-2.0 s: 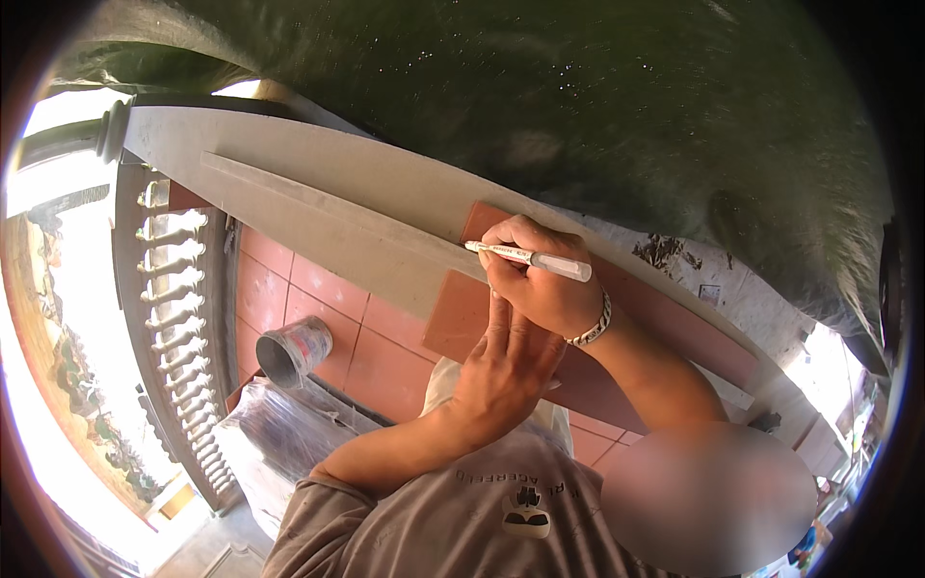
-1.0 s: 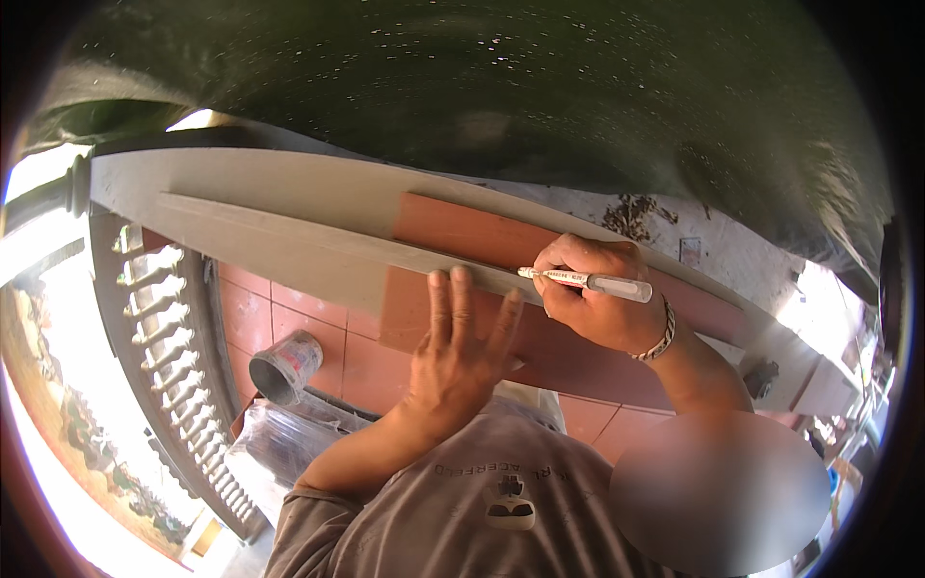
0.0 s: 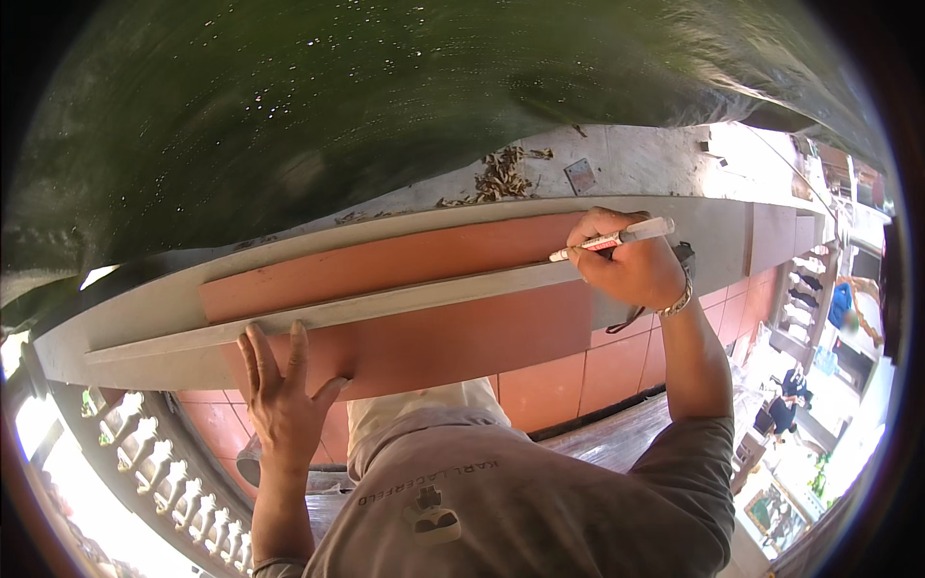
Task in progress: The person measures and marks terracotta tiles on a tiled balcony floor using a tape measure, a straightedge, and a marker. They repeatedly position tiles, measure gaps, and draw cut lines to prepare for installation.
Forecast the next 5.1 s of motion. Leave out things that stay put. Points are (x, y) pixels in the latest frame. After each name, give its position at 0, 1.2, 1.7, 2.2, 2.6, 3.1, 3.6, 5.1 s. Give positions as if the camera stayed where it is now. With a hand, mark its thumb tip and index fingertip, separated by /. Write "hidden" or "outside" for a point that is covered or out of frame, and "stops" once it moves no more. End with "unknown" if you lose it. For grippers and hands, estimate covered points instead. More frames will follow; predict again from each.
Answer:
white marker pen: (613, 240) (233, 289) (321, 265) (601, 226) (636, 224) (679, 290) (690, 310) (412, 411)
long metal straightedge: (332, 312) (269, 314) (308, 308) (332, 301) (336, 295) (313, 271) (243, 214) (135, 304)
rectangular terracotta tile: (419, 311) (419, 311) (419, 311) (419, 311) (419, 311) (419, 311) (419, 311) (383, 292)
tape measure with strap: (684, 260) (684, 260) (684, 260) (684, 260) (676, 263) (666, 268) (660, 294) (199, 357)
left hand: (335, 385)/(298, 328) (358, 375)/(318, 316) (353, 375)/(313, 317) (328, 379)/(292, 320) (318, 379)/(281, 319) (294, 348)/(278, 304) (169, 299)/(175, 272) (249, 352)/(262, 337)
right hand: (576, 255)/(581, 251) (214, 315)/(221, 306) (300, 293)/(308, 285) (569, 245)/(573, 245) (615, 235)/(621, 235) (662, 281)/(679, 266) (642, 300)/(675, 296) (357, 398)/(389, 384)

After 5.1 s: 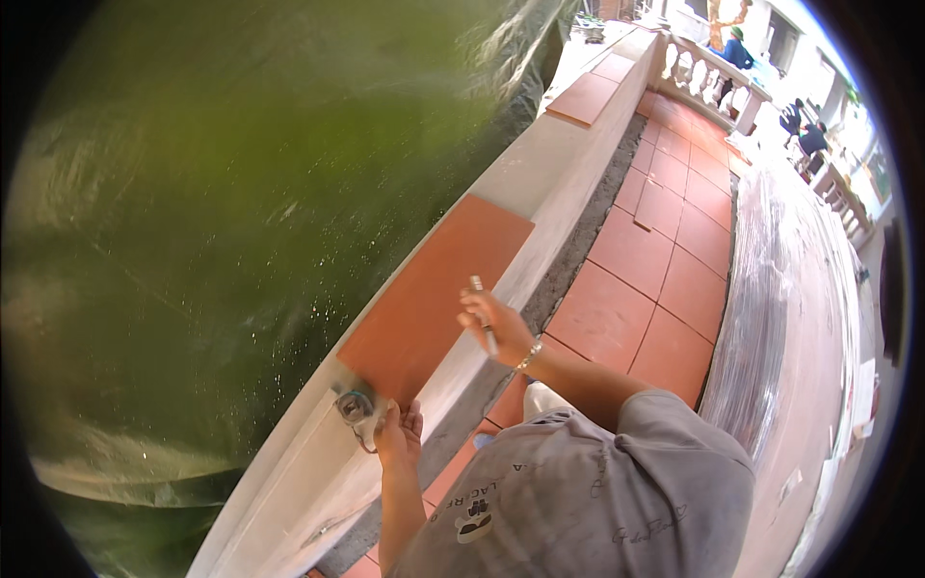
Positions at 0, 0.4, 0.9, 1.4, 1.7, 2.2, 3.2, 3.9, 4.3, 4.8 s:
white marker pen: (484, 315) (515, 289) (544, 238) (570, 151) (564, 151) (592, 181) (678, 354) (726, 277) (736, 240) (739, 231)
rectangular terracotta tile: (434, 301) (441, 293) (479, 232) (519, 160) (519, 162) (517, 162) (470, 138) (470, 138) (470, 138) hidden
left hand: (389, 402)/(395, 399) (389, 389)/(398, 395) (422, 340)/(416, 336) (507, 195)/(502, 195) (511, 196)/(507, 198) (496, 206)/(489, 224) (574, 169)/(566, 178) (599, 225)/(590, 229) (647, 165)/(643, 167) (678, 151)/(671, 153)
right hand: (452, 334)/(457, 309) (498, 278)/(492, 287) (533, 221)/(528, 236) (562, 143)/(558, 156) (557, 144)/(555, 156) (586, 181)/(587, 187) (674, 356)/(674, 363) (725, 275)/(724, 282) (733, 237)/(732, 243) (737, 227)/(736, 233)

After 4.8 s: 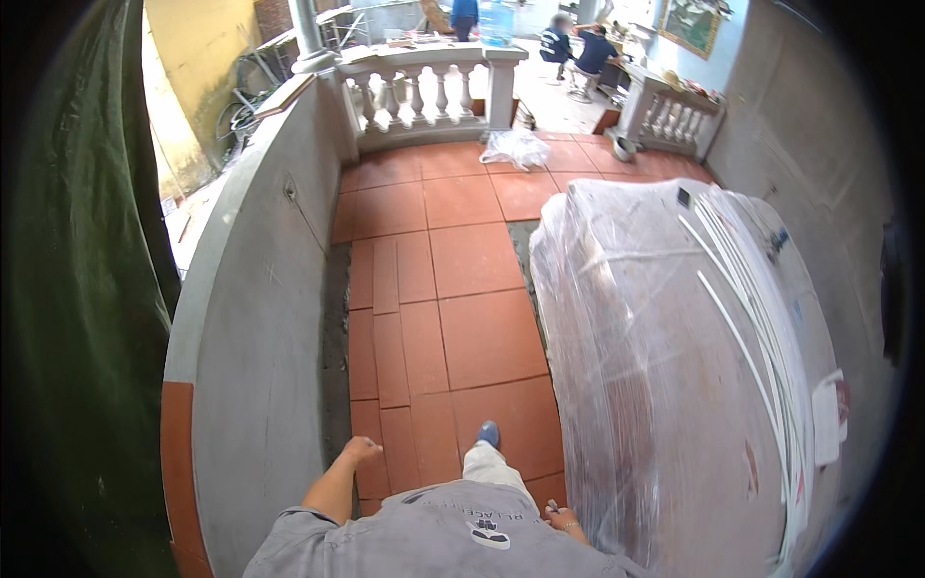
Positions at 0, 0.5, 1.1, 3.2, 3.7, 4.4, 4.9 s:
white marker pen: (552, 507) (563, 300) (541, 231) (312, 85) (319, 84) (325, 86) (329, 73)
stack of dusty terracotta tiles: (285, 94) (285, 94) (285, 94) (290, 94) (291, 92) (292, 103) (300, 83)
left hand: (381, 449)/(375, 450) (421, 367)/(417, 375) (403, 213)/(401, 221) (272, 121)/(269, 129) (270, 123)/(270, 132) (261, 135)/(267, 145) (283, 110)/(281, 123)
right hand: (546, 506)/(547, 514) (555, 300)/(562, 302) (535, 231)/(538, 232) (307, 87)/(310, 85) (314, 86)/(317, 82) (318, 89)/(322, 92) (321, 74)/(320, 81)

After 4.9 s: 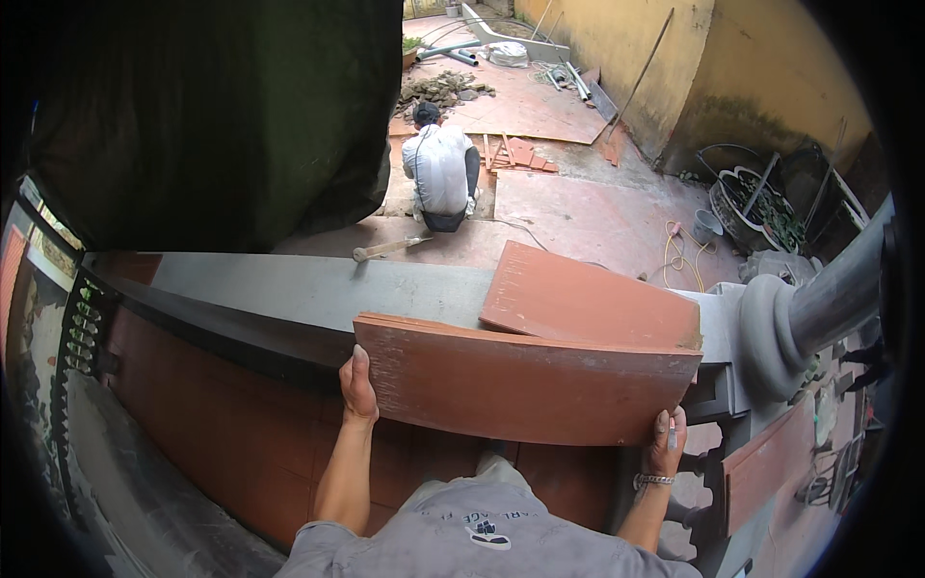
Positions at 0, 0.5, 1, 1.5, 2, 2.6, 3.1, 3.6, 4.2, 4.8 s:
white marker pen: (672, 433) (594, 393) (304, 415) (187, 401) (139, 396) (110, 378) (95, 358) (87, 337) (93, 302) (91, 286)
stack of dusty terracotta tiles: (520, 381) (315, 515) (224, 556) (144, 488) (122, 465) (97, 428) (83, 396) (78, 368) (82, 325) (84, 305)
left hand: (353, 350)/(376, 340) (277, 534)/(279, 500) outside outside/(198, 568) (167, 553)/(171, 545) (119, 495)/(124, 490) (93, 454)/(99, 451) (81, 414)/(87, 411) (76, 363)/(81, 360) (78, 329)/(82, 328)
right hand: (664, 412)/(662, 400) (563, 388)/(561, 339) (281, 426)/(283, 389) (175, 406)/(185, 393) (133, 401)/(141, 393) (106, 382)/(113, 377) (92, 361)/(98, 358) (85, 339)/(89, 338) (92, 302)/(94, 301) (90, 286)/(93, 285)

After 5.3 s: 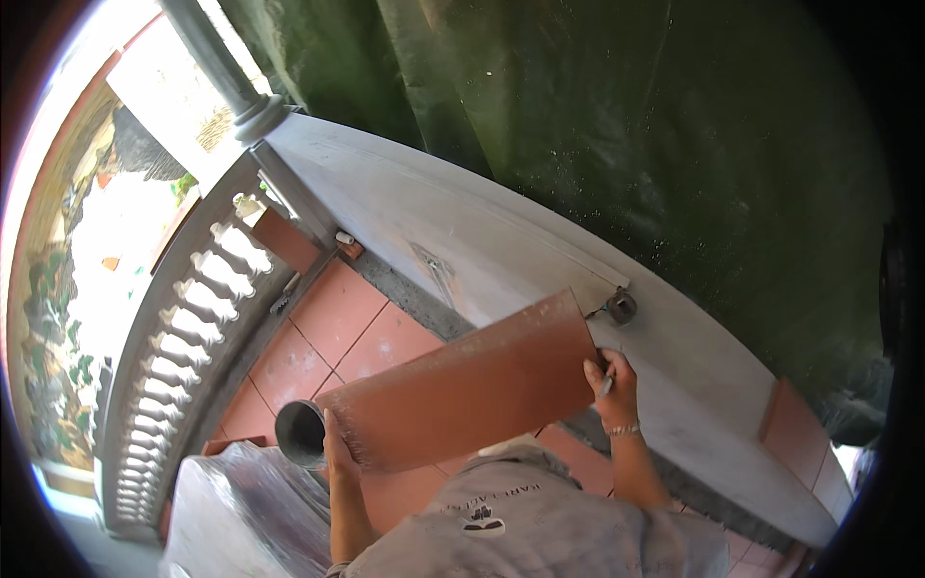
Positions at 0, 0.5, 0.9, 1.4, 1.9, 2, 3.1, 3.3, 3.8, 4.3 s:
white marker pen: (608, 380) (522, 336) (508, 335) (507, 213) (526, 172) (541, 168) (516, 212) (514, 212) (469, 274) (478, 335)
long metal straightedge: (499, 211) (499, 211) (499, 211) (481, 224) (496, 176) (487, 158) (475, 198) (475, 203) (484, 194) (484, 194)
stack of dusty terracotta tiles: (462, 390) (419, 298) (425, 274) (429, 269) (441, 246) (440, 235) (436, 188) stops
left hand: (325, 413)/(344, 404) (309, 256)/(319, 275) (344, 199)/(349, 221) (356, 185)/(357, 206) (374, 160)/(367, 179) (372, 151)/(362, 169) (348, 149)/(351, 157) (342, 178)/(346, 184) (349, 237)/(349, 242) (379, 312)/(379, 307)
right hand: (583, 365)/(596, 355) (517, 320)/(541, 312) (497, 316)/(520, 316) (499, 225)/(505, 216) (518, 182)/(519, 171) (529, 176)/(530, 161) (507, 215)/(509, 202) (502, 218)/(504, 207) (452, 269)/(466, 254) (463, 323)/(479, 316)

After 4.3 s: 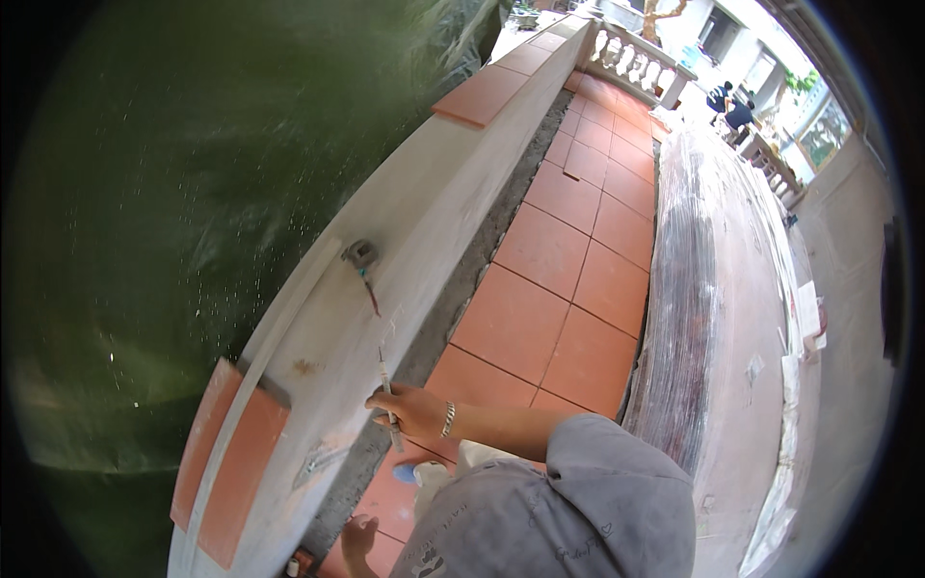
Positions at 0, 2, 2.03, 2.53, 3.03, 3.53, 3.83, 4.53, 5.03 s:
white marker pen: (390, 405) (441, 365) (440, 365) (441, 359) (443, 359) (551, 244) (642, 167) (623, 189) (609, 203)
left hand: (374, 519)/(368, 520) (375, 492)/(376, 490) (375, 492)/(376, 490) (377, 491)/(378, 486) (384, 511)/(385, 496) (376, 495)/(376, 495) stops
right hand: (380, 421)/(370, 405) (430, 379)/(425, 365) (430, 379)/(425, 365) (430, 372)/(426, 359) (432, 373)/(429, 359) (536, 231)/(538, 219) (635, 157)/(645, 143) (616, 181)/(623, 170) (600, 196)/(606, 185)

